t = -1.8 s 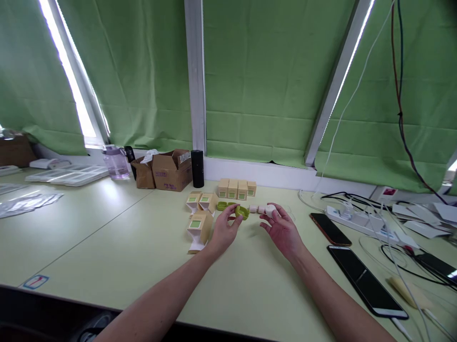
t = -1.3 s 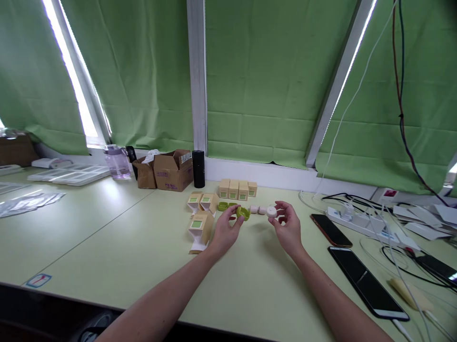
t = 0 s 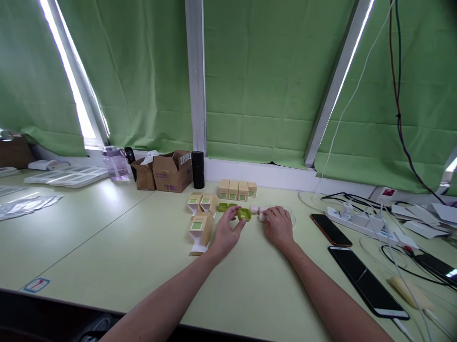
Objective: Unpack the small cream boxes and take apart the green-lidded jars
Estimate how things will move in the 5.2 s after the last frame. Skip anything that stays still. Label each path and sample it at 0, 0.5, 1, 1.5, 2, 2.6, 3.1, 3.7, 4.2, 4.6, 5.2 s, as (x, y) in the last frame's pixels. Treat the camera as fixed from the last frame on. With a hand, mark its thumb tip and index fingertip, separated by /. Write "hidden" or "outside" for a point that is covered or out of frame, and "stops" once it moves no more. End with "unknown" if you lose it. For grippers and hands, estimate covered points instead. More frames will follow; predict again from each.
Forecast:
green square lid: (244, 215) (245, 214) (246, 215) (250, 216) (253, 219) (257, 222) stops
tiny yellowish lid fitting: hidden hidden hidden hidden (260, 222) (255, 220) (251, 222) stops
left hand: (245, 220)/(241, 209) (246, 221)/(242, 210) (247, 224)/(242, 211) (252, 224)/(244, 216) (254, 223)/(250, 220) (247, 222)/(247, 214) (249, 226)/(252, 221) (248, 224)/(251, 224) (246, 225)/(250, 226) (246, 225)/(250, 227) (248, 225)/(252, 221)
right hand: (270, 220)/(263, 216) (271, 221)/(264, 216) (271, 219)/(266, 210) (250, 226)/(254, 213) (255, 228)/(258, 214) (255, 229)/(261, 217) (255, 230)/(257, 217) (254, 232)/(255, 218) (253, 233)/(254, 219) (253, 233)/(253, 220) (253, 229)/(254, 215)

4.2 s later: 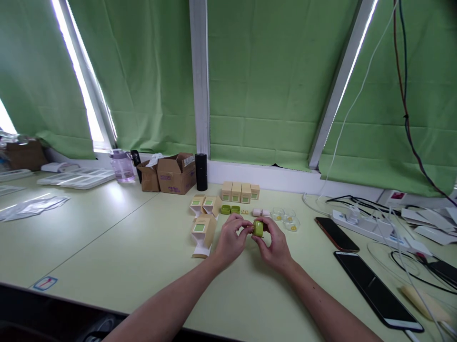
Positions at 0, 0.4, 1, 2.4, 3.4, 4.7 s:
left hand: (249, 227)/(253, 228) (249, 228)/(253, 229) (251, 227)/(255, 223) (252, 232)/(258, 221) (253, 232)/(259, 222) (249, 230)/(256, 219)
right hand: (256, 235)/(257, 222) (256, 236)/(256, 222) (256, 231)/(257, 218) (263, 228)/(255, 225) (263, 227)/(259, 233) (262, 228)/(259, 234)

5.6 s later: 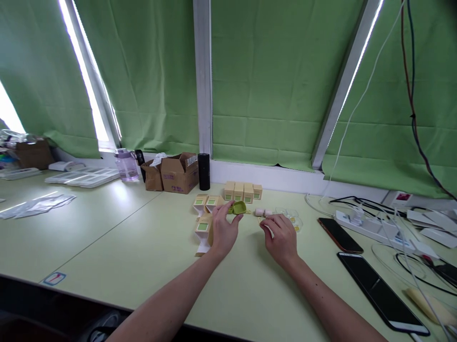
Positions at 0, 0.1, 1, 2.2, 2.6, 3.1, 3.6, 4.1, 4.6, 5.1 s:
green square lid: (239, 207) (237, 206) (236, 206) (239, 209) (239, 219) (239, 218) stops
left hand: (239, 214)/(234, 202) (237, 212)/(231, 201) (235, 207)/(232, 208) (238, 214)/(239, 217) (234, 222)/(236, 229) (231, 222)/(235, 224) (231, 220)/(234, 223) (231, 220)/(235, 221) (239, 231)/(242, 238) (244, 234)/(248, 240)
right hand: (266, 223)/(261, 227) (263, 222)/(260, 226) (252, 215)/(251, 218) (258, 242)/(256, 246) (258, 242)/(256, 246) (258, 243)/(256, 247) (258, 242)/(256, 247) (259, 241)/(256, 245) (264, 203)/(264, 199) (261, 197)/(259, 183)

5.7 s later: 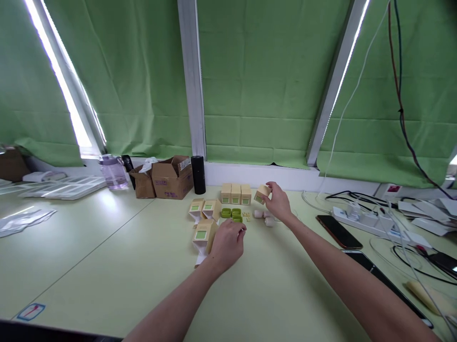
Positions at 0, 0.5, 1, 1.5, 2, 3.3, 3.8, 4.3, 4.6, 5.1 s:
small cream box: (262, 195) (257, 241) (257, 239) (258, 241) (258, 241) (262, 233) stops
left hand: (240, 232)/(246, 234) (239, 238)/(247, 224) (241, 240)/(251, 228) (237, 239)/(245, 237) (236, 246)/(245, 225) (257, 240)/(260, 227) (260, 242)/(262, 228) (261, 245)/(261, 228) (260, 246)/(261, 228) (259, 248)/(262, 228)
right hand: (265, 195)/(267, 186) (263, 255)/(262, 224) (266, 251)/(263, 228) (274, 236)/(272, 225) (275, 230)/(272, 223) (266, 244)/(268, 223) (268, 242)/(272, 222) (267, 241)/(271, 222) (267, 241)/(271, 223) (275, 234)/(273, 223)

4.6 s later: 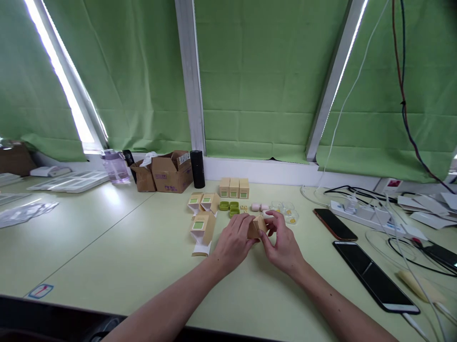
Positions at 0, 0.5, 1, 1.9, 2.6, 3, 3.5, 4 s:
small cream box: (257, 227) (258, 227) (255, 223) (252, 222) (252, 225) (257, 226) (249, 218) (243, 209)
clear jar with green lid: hidden hidden hidden (252, 224) (254, 225) (259, 223) (266, 220) (268, 225)
left hand: (255, 237)/(256, 219) (254, 239)/(256, 220) (252, 232)/(252, 214) (249, 232)/(250, 211) (247, 234)/(252, 212) (250, 234)/(261, 218) (241, 225)/(247, 206) (242, 217)/(235, 197)
right hand: (261, 231)/(265, 215) (269, 225)/(267, 215) (277, 217)/(277, 207) (270, 226)/(262, 218) (263, 235)/(258, 222) (261, 226)/(262, 230) (273, 214)/(274, 219) (270, 216)/(271, 220)

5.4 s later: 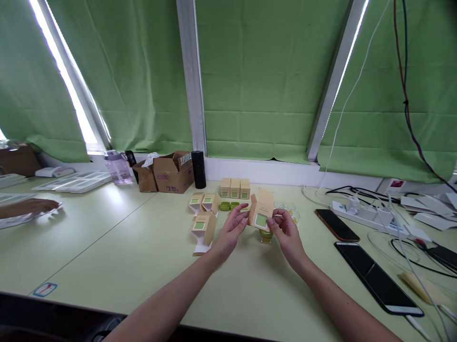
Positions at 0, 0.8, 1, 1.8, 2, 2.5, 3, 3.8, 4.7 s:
small cream box: (261, 211) (259, 213) (260, 213) (262, 213) (264, 211) (262, 212) (262, 213) (263, 221) (264, 220)
left hand: (248, 219)/(249, 206) (256, 227)/(253, 209) (255, 227)/(252, 209) (256, 232)/(252, 210) (254, 228)/(254, 214) (255, 228)/(252, 213) (254, 228)/(252, 212) (258, 230)/(256, 214) (254, 222)/(247, 230)
right hand: (269, 218)/(271, 216) (262, 220)/(266, 210) (261, 222)/(264, 211) (263, 221)/(266, 214) (267, 217)/(267, 213) (264, 221)/(264, 214) (262, 222)/(259, 221) (267, 218)/(262, 223) (268, 218)/(264, 224)

